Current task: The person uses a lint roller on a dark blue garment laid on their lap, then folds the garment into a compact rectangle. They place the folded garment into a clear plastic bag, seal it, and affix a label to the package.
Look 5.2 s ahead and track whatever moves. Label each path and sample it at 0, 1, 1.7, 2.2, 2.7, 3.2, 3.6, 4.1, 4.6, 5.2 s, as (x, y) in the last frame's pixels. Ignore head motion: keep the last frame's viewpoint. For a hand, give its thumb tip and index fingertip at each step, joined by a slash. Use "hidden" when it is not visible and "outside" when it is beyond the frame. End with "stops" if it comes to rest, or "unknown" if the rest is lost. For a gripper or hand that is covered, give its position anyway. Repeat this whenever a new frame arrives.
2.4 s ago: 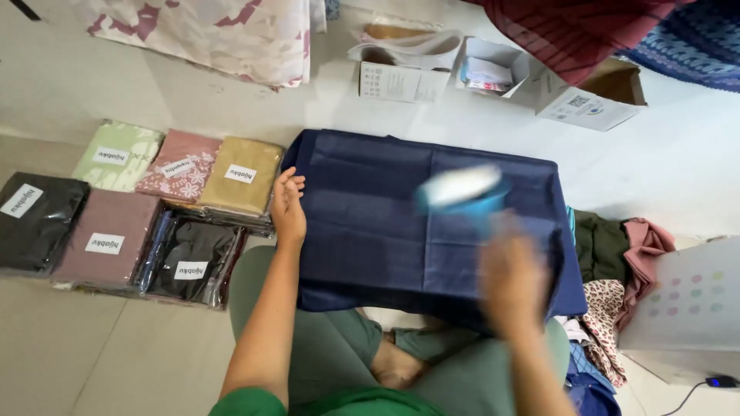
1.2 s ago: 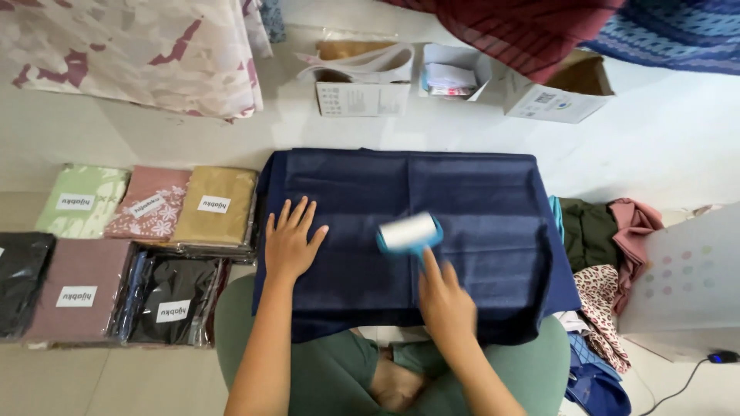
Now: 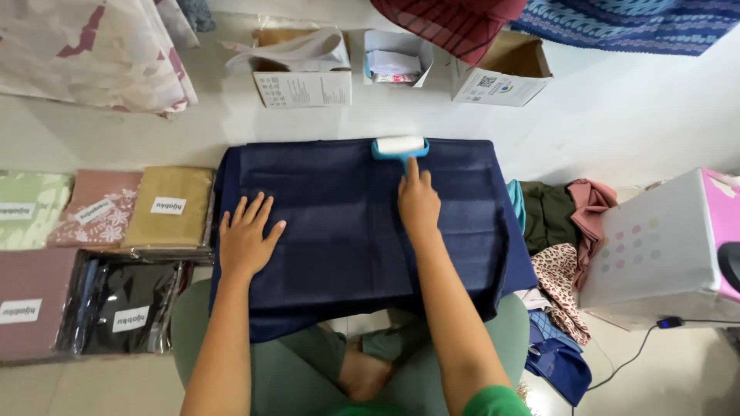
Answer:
blue lint roller with white roll: (404, 155) (451, 156) (507, 264) (489, 161) (528, 302) (545, 59) (534, 70) stops
dark navy satin garment: (370, 231) (372, 235) (374, 232) (371, 230) (376, 232) (377, 234) (377, 239) (377, 235) (371, 229) (376, 252)
left hand: (283, 223)/(271, 200) (284, 226)/(273, 203) (288, 229)/(273, 204) (285, 223)/(274, 201) (288, 226)/(277, 204) (289, 226)/(278, 204) (251, 221)/(242, 206) (219, 329)/(220, 331) (268, 323)/(251, 320) (235, 319)/(236, 312)
right hand: (405, 179)/(412, 159) (451, 178)/(460, 160) (511, 304)/(525, 277) (494, 182)/(503, 164) (536, 338)/(545, 312) (571, 104)/(583, 78) (561, 217)/(549, 202) (517, 311)/(518, 312) (499, 309)/(498, 306) (532, 298)/(526, 298)

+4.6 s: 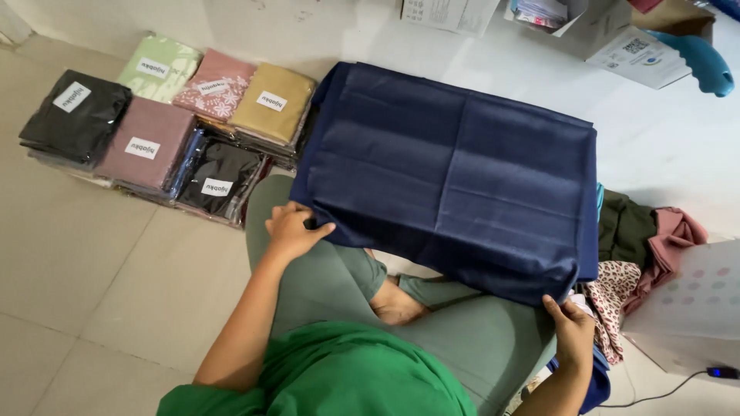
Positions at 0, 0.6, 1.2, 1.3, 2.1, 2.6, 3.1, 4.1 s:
blue lint roller with white roll: (691, 50) (691, 50) (691, 50) (691, 50) (691, 50) (702, 51) (478, 174) (626, 251)
dark navy satin garment: (449, 183) (449, 201) (516, 101) (492, 126) (460, 175) (460, 164) (459, 169) (461, 172)
left hand: (331, 229)/(316, 222) (313, 208)/(313, 204) (359, 33)/(347, 34) (354, 73)/(340, 72) (341, 159)/(322, 149) (357, 158)/(356, 142) (356, 151)/(358, 140) (353, 163)/(356, 144)
right hand: (550, 301)/(548, 299) (594, 297)/(586, 297) outside (689, 178)/(679, 179) (596, 242)/(603, 246) (709, 53)/outside (508, 202)/(513, 178) (678, 284)/(662, 252)

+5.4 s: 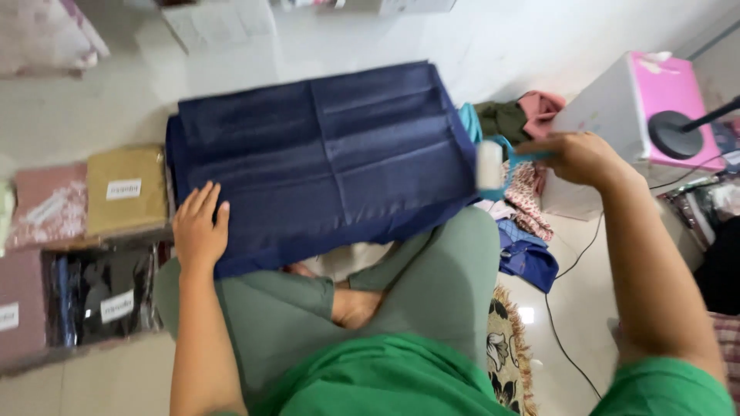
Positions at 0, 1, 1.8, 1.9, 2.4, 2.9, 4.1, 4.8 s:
blue lint roller with white roll: (504, 165) outside stops
dark navy satin garment: (330, 159) (322, 163) (314, 152) (317, 147) (315, 102) (318, 149) (323, 153) (324, 132)
left hand: (226, 205)/(216, 187) (220, 213)/(206, 192) (271, 244)/(262, 214) (253, 237)/(254, 208) (188, 107)/(189, 92) (235, 222)/(237, 214) (202, 142)/(205, 130) (182, 104)/(180, 88)
right hand: (540, 168)/(517, 150) (463, 170)/(474, 161) (463, 133)/(458, 124) (463, 129)/(459, 119) (468, 49)/(470, 41) (460, 173)/(461, 161) (428, 94)/(417, 80) (463, 84)/(456, 66)

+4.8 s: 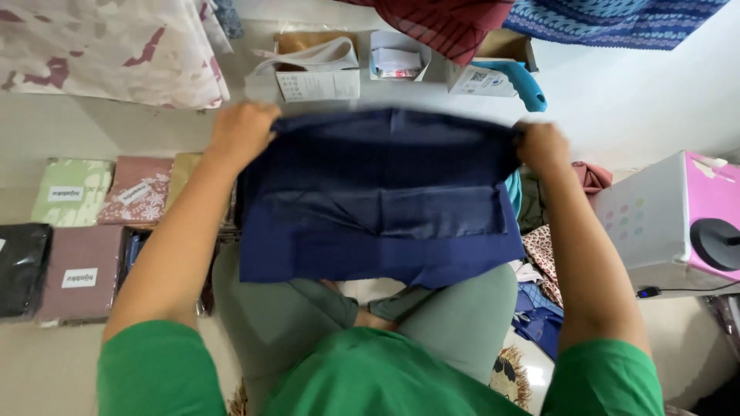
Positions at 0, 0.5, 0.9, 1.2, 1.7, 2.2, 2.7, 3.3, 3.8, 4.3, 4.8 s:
dark navy satin garment: (384, 173) (377, 198) (375, 211) (375, 194) (373, 191) (374, 190) (375, 197) (373, 201) (371, 205) (368, 226) (367, 254)
left hand: (271, 132)/(272, 119) (258, 244)/(270, 226) (267, 274)/(279, 262) (278, 232)/(274, 223) (275, 148)/(267, 135) (264, 147)/(263, 143) (269, 252)/(261, 246) (269, 148)/(255, 140) (260, 155)/(252, 150) (243, 236)/(237, 223) (229, 273)/(225, 257)
right hand: (522, 150)/(518, 132) (514, 244)/(498, 230) (506, 259)/(491, 251) (502, 233)/(498, 224) (475, 147)/(482, 128) (500, 140)/(496, 139) (487, 247)/(489, 236) (466, 154)/(475, 139) (486, 160)/(491, 156) (504, 252)/(507, 248) (500, 270)/(503, 262)

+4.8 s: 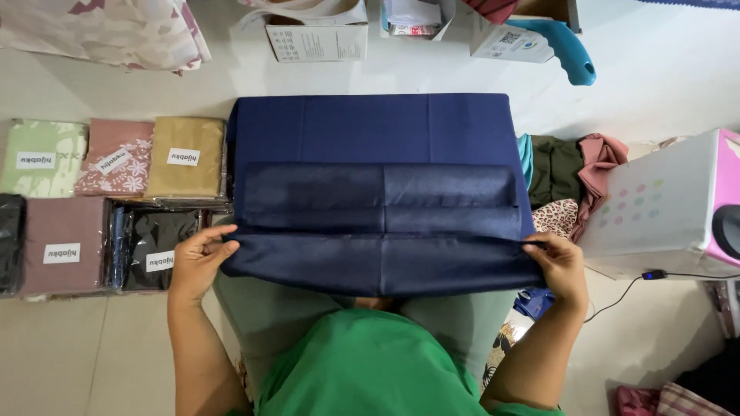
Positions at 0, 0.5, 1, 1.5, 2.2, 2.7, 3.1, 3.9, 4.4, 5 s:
dark navy satin garment: (383, 230) (389, 220) (394, 212) (394, 204) (387, 186) stops
left hand: (236, 247)/(231, 229) (267, 215)/(268, 201) (281, 189)/(288, 185) (275, 155)/(279, 155) (273, 146)/(267, 138) (262, 136)/(256, 134) (270, 131)/(263, 130) (270, 146)/(260, 143) (263, 137)/(257, 133) (263, 145)/(261, 138)
right hand: (524, 251)/(527, 243) (513, 218)/(513, 210) (500, 192)/(501, 183) (506, 160)/(507, 154) (500, 129)/(502, 124) (499, 130)/(502, 125) (504, 133)/(508, 129) (505, 136)/(507, 131) (512, 133)/(511, 130) (520, 144)/(514, 151)

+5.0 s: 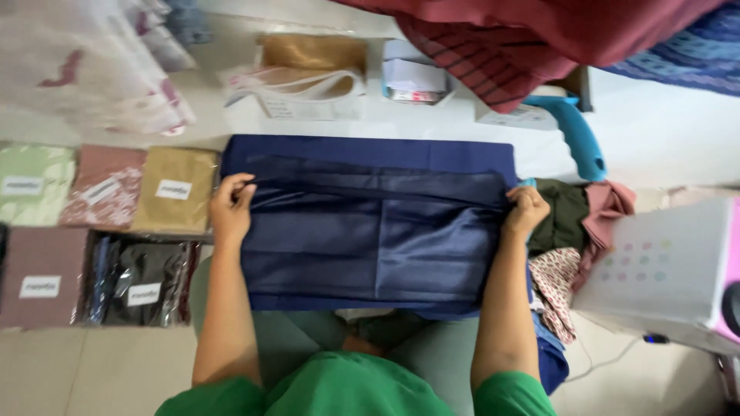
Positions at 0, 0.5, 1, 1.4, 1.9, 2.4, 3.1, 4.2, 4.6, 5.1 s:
left hand: (253, 187)/(252, 180) (255, 195)/(254, 194) (252, 238)/(256, 232) (252, 214)/(251, 208) (259, 214)/(254, 204) (250, 184)/(245, 184) (259, 173)/(255, 172) (263, 160)/(254, 159) (264, 164)/(258, 164) (236, 152)/(225, 149)
right hand: (518, 196)/(511, 202) (520, 192)/(513, 192) (515, 187)/(508, 187) (517, 190)/(510, 184) (517, 188)/(506, 183) (516, 187)/(509, 182) (507, 188)/(501, 179) (501, 183)/(502, 179) (503, 188)/(506, 184) (546, 200)/(566, 184)

